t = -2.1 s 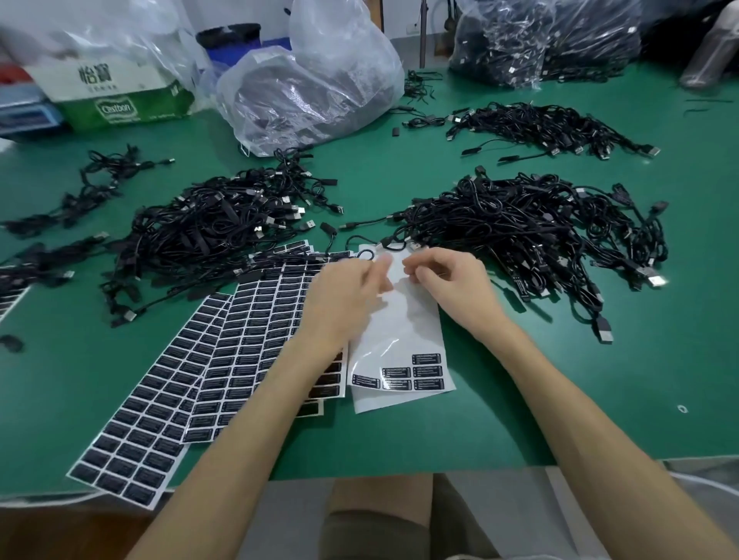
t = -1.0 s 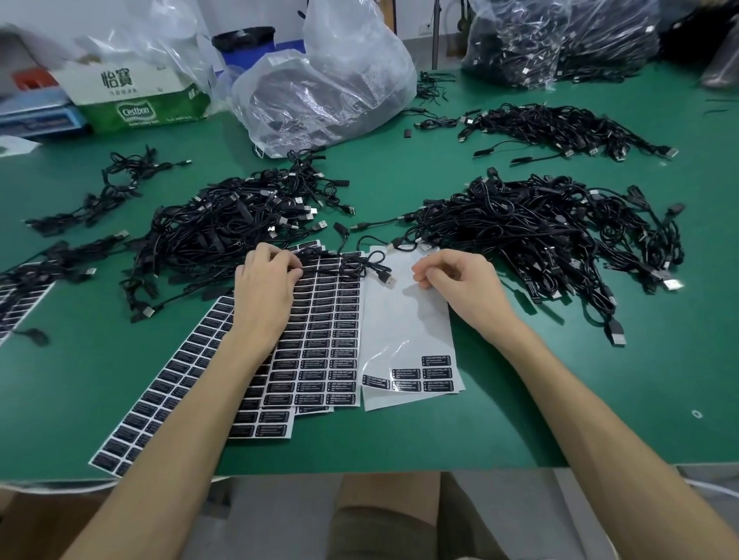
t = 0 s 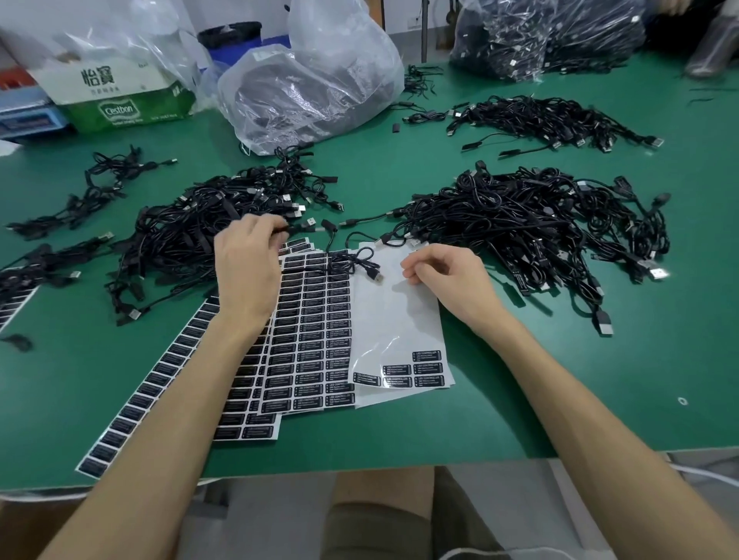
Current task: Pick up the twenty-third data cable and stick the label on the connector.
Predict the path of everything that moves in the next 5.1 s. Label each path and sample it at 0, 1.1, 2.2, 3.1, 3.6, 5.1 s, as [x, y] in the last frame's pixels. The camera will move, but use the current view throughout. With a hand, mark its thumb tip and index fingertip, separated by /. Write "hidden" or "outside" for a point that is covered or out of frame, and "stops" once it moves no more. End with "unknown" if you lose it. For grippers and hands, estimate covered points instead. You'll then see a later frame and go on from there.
black bundled USB cable: [268, 226] [422, 264] [427, 275] [422, 273] stops
glossy white backing sheet with a few labels: [397, 320] [397, 320] [400, 322] [398, 313] [398, 305] [410, 304]
left hand: [280, 232]/[280, 224] [330, 263]/[335, 240] [350, 268]/[357, 260] stops
right hand: [427, 269]/[405, 268] [425, 257]/[421, 243] [368, 395]/[359, 349] [370, 372]/[370, 349] [367, 362]/[374, 356] [394, 328]/[401, 335]

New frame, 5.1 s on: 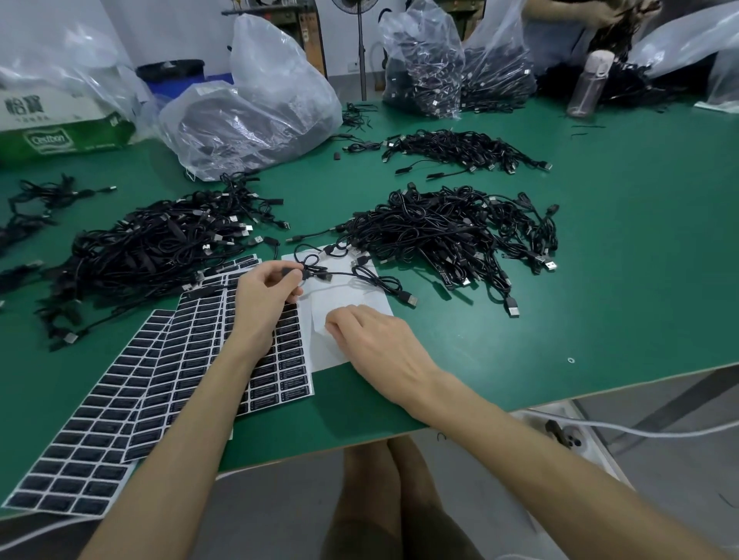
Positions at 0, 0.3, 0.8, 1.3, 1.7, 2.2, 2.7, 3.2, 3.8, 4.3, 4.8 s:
right hand: [337, 323]/[344, 329] [345, 331]/[342, 330] [343, 330]/[340, 332] [357, 335]/[333, 328] [356, 342]/[335, 330] [349, 344]/[331, 335] [358, 345]/[326, 321] [336, 345]/[321, 333] [331, 336]/[324, 327] [330, 340]/[330, 334] [329, 336]/[333, 334]

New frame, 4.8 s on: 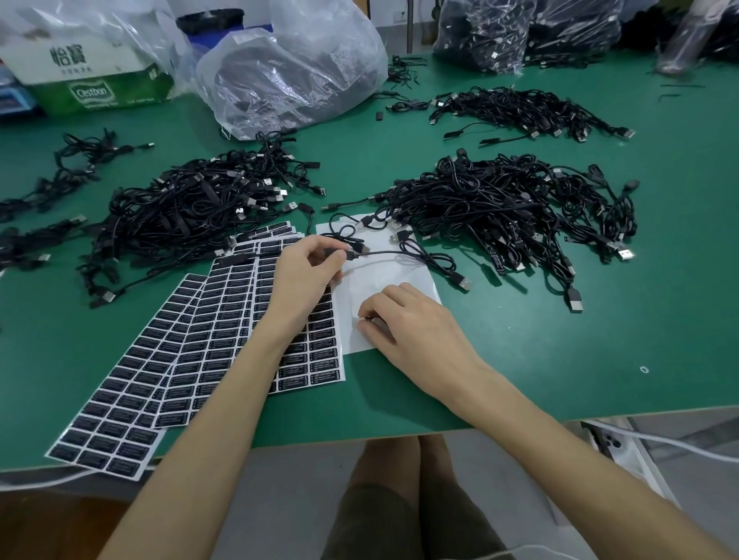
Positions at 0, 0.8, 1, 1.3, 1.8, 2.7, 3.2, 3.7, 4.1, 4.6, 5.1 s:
right hand: [364, 317]/[368, 315] [365, 332]/[372, 332] [363, 336]/[369, 328] [361, 340]/[367, 330] [364, 336]/[371, 333] [365, 338]/[359, 334] [374, 324]/[364, 318] [376, 322]/[366, 320] [362, 334]/[365, 332] [355, 343]/[356, 338] [363, 331]/[359, 328]

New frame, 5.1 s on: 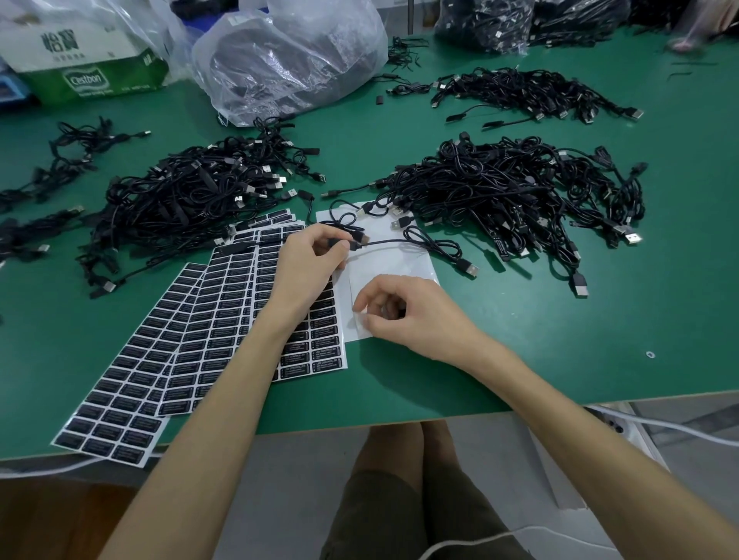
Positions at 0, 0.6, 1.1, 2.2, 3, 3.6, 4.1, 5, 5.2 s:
black bundled USB cable: [420, 239] [419, 240] [424, 239] [437, 240] stops
left hand: [341, 245]/[349, 240] [341, 247]/[349, 241] [355, 238]/[354, 238] [369, 254]/[373, 242] [372, 258]/[372, 246] [368, 259]/[370, 244] [371, 261]/[364, 246] stops
right hand: [365, 319]/[360, 315] [393, 293]/[372, 303] [418, 266]/[403, 264] [406, 263]/[398, 258] [403, 260]/[404, 261] [402, 269]/[385, 255] [401, 266]/[397, 263] [404, 265]/[405, 265] [400, 261]/[402, 260]

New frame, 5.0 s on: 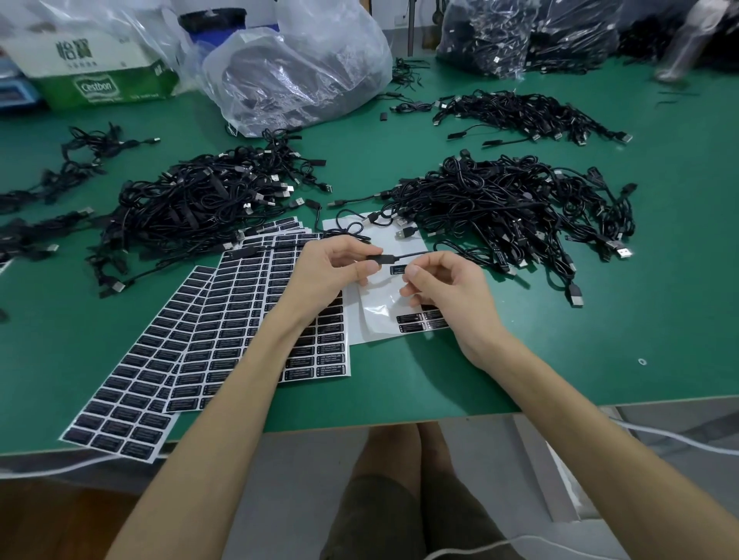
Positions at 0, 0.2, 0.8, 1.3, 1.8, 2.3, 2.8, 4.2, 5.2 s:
small black label: [397, 269] [397, 266] [387, 247] [377, 258] stops
right hand: [410, 272]/[411, 272] [406, 268]/[408, 267] [395, 249]/[399, 247] [386, 260]/[392, 260] [388, 260]/[393, 259] [387, 260]/[393, 260] [387, 259]/[393, 260] [387, 259]/[392, 260] [399, 252]/[395, 254]

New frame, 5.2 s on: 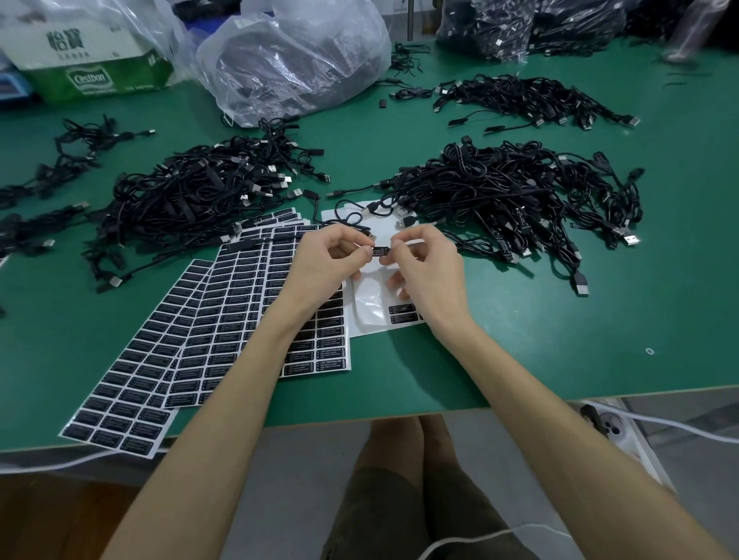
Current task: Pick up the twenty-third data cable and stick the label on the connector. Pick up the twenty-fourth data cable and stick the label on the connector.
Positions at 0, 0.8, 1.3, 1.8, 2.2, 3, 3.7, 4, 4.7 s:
black bundled USB cable: [441, 237] [444, 239] [451, 229] [455, 220] hidden hidden hidden hidden hidden
black bundled USB cable: [348, 223] [348, 223] [348, 223] [339, 228] [347, 223] [375, 239] [356, 273] [362, 305] [357, 316]
small black label: [380, 251] [377, 251] [392, 231] hidden hidden hidden hidden hidden hidden
left hand: [366, 253]/[370, 246] [369, 252]/[370, 246] [357, 236]/[366, 237] [325, 242]/[331, 214] [334, 246]/[352, 230] [355, 248]/[361, 240] [303, 209]/[323, 219] [351, 224]/[357, 243] [366, 239]/[379, 255]
right hand: [400, 242]/[396, 244] [381, 251]/[384, 256] [413, 237]/[403, 230] [422, 238]/[429, 215] [416, 240]/[430, 211] [407, 215]/[390, 243] [370, 266]/[354, 264] [413, 222]/[394, 229] [392, 312]/[391, 297]

